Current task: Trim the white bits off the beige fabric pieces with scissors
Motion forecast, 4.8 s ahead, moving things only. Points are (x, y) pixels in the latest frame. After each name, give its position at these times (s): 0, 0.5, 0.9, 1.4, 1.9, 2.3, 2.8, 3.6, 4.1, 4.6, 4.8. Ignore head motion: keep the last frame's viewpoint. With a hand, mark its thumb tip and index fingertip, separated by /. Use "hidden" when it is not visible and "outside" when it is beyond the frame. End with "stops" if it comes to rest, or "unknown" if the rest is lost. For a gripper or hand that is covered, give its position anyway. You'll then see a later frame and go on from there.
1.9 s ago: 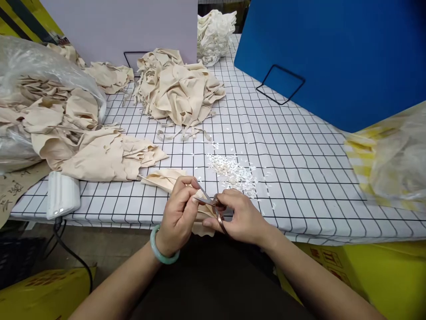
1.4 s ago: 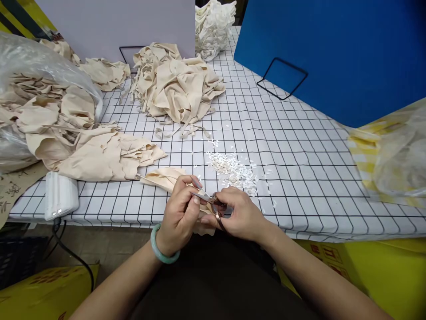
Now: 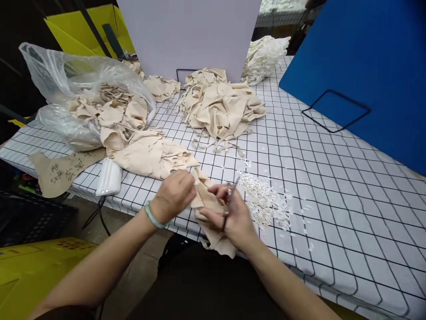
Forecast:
metal scissors: (230, 194) (222, 187) (229, 186) (224, 196) (230, 210) (231, 212) (244, 217) (224, 229) (276, 79) (198, 159) (193, 160)
beige fabric piece: (212, 213) (212, 220) (217, 224) (215, 229) (219, 228) (222, 231) (234, 233) (212, 208) (231, 87) (218, 99) (218, 99)
left hand: (188, 182)/(190, 188) (202, 206)/(195, 205) (212, 201)/(211, 213) (210, 191)/(219, 205) (218, 199)/(224, 218) (221, 202)/(226, 222) (236, 204)/(240, 224) (199, 214)/(207, 205) (213, 105)/(218, 88) (194, 197)/(206, 197) (184, 196)/(191, 201)
right hand: (204, 208)/(218, 200) (204, 198)/(210, 192) (213, 197)/(215, 190) (201, 208)/(209, 204) (216, 226)/(239, 227) (217, 228)/(238, 229) (230, 223)/(254, 235) (230, 237)/(231, 230) (252, 94)/(264, 90) (195, 171)/(197, 163) (194, 170)/(197, 166)

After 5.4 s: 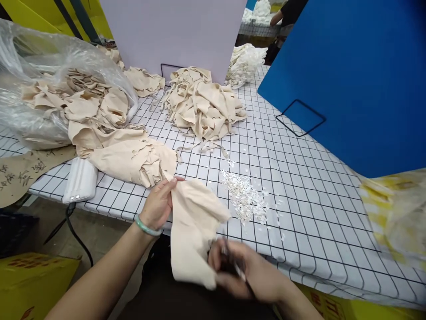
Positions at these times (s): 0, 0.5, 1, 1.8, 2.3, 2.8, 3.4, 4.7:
metal scissors: (233, 262) (213, 188) (215, 192) (211, 189) (221, 184) (211, 211) (218, 215) (240, 211)
beige fabric piece: (194, 227) (192, 225) (192, 217) (194, 207) (198, 211) (193, 229) (205, 232) (202, 221)
left hand: (183, 178)/(185, 179) (188, 176)/(205, 176) (165, 182)/(170, 170) (196, 224)/(193, 223) (198, 211)/(205, 217) (193, 196)/(200, 208) (208, 207)/(213, 219) (185, 187)/(197, 187)
right hand: (210, 277)/(217, 264) (198, 201)/(202, 188) (203, 198)/(207, 195) (200, 194)/(201, 191) (203, 191)/(211, 189) (192, 222)/(199, 215) (203, 230)/(225, 233) (227, 215)/(228, 220)

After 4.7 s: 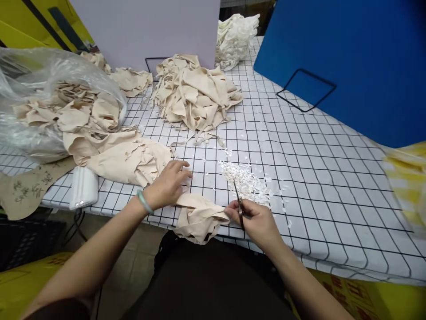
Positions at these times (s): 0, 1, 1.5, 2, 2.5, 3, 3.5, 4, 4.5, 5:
metal scissors: (239, 204) (199, 200) (191, 169) (217, 210) (220, 209) (223, 208) (242, 210) (224, 214) (212, 62) (207, 154)
beige fabric piece: (200, 217) (192, 223) (194, 228) (201, 233) (204, 233) (204, 235) (208, 237) (196, 222) (187, 99) (186, 105)
left hand: (180, 185)/(193, 183) (183, 209)/(177, 220) (180, 189)/(189, 205) (197, 196)/(209, 208) (204, 201)/(209, 216) (208, 202)/(217, 214) (230, 201)/(240, 212) (184, 219)/(188, 196) (163, 90)/(168, 65) (213, 153)/(220, 151)
right hand: (224, 209)/(228, 214) (185, 208)/(184, 201) (178, 199)/(183, 201) (202, 230)/(226, 226) (206, 225)/(233, 226) (209, 220)/(237, 228) (227, 218)/(258, 231) (218, 229)/(220, 211) (200, 83)/(207, 84) (212, 169)/(211, 166)

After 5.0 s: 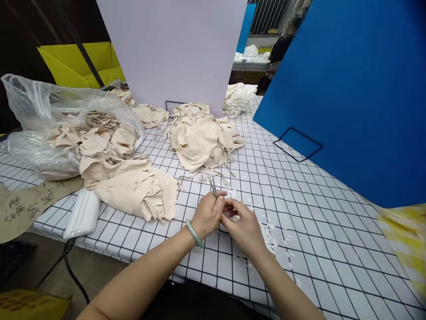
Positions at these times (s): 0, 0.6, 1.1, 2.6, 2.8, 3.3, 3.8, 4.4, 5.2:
metal scissors: (216, 194) (222, 184) (171, 194) (193, 183) (194, 220) (192, 217) (233, 252) (237, 256) (249, 263)
beige fabric piece: (136, 189) (136, 189) (149, 206) (186, 230) (186, 238) (201, 229) (206, 226) (206, 227) (211, 231)
left hand: (221, 194)/(228, 192) (197, 181)/(198, 173) (148, 209)/(142, 219) (165, 239)/(169, 245) (169, 236)/(178, 244) (174, 239)/(186, 250) (214, 236)/(220, 253) (224, 242)/(228, 262) (239, 247)/(243, 264)
right hand: (220, 210)/(219, 206) (207, 188)/(217, 186) (173, 203)/(175, 199) (190, 200)/(196, 191) (173, 238)/(186, 219) (171, 242)/(183, 225) (220, 268)/(236, 261) (223, 272)/(244, 273) (235, 273)/(262, 288)

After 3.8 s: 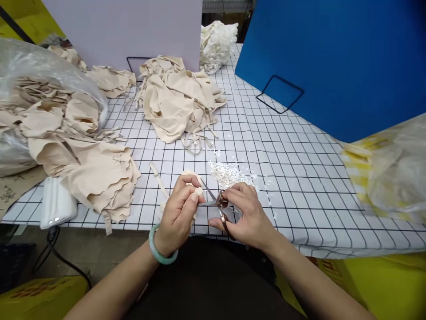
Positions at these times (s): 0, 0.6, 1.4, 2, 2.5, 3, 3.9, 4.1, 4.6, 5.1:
metal scissors: (218, 204) (221, 206) (233, 209) (248, 203) (238, 192) (210, 197) (182, 175) (175, 155) (168, 175) (206, 205)
beige fabric piece: (187, 185) (188, 186) (193, 189) (192, 189) (189, 204) (191, 202) (169, 183) (167, 187) (164, 197) (177, 207)
left hand: (196, 192)/(205, 206) (207, 195)/(213, 211) (222, 196)/(227, 210) (223, 195)/(227, 210) (163, 198)/(173, 192) (167, 205)/(170, 202) (137, 208)/(134, 205) (146, 206)/(152, 211) (147, 204)/(164, 218) (183, 197)/(195, 210)
right hand: (207, 218)/(221, 210) (210, 221)/(229, 218) (221, 219)/(245, 225) (230, 212)/(238, 205) (221, 198)/(228, 196) (196, 204)/(202, 197) (164, 194)/(171, 184) (155, 180)/(169, 172) (147, 211)/(158, 199) (193, 225)/(210, 213)

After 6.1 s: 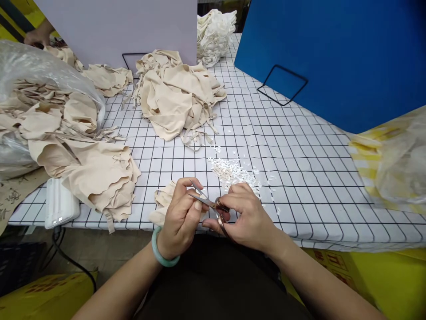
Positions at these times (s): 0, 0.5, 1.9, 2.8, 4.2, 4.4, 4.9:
metal scissors: (215, 205) (248, 208) (121, 146) (226, 208) (215, 197) (224, 201) (224, 204)
beige fabric piece: (166, 202) (175, 201) (174, 95) stops
beige fabric piece: (92, 174) (92, 174) (87, 176) (170, 202) (144, 204) (154, 207) (168, 202)
left hand: (198, 200)/(209, 214) (237, 195)/(240, 208) (143, 194)/(150, 192) (165, 173)/(170, 173) (198, 196)/(210, 207) (204, 193)/(215, 204) (211, 197)/(221, 211)
right hand: (201, 221)/(228, 221) (236, 211)/(262, 225) (122, 156)/(122, 150) (218, 218)/(222, 213) (196, 209)/(203, 205) (208, 219)/(215, 206) (211, 221)/(233, 219)

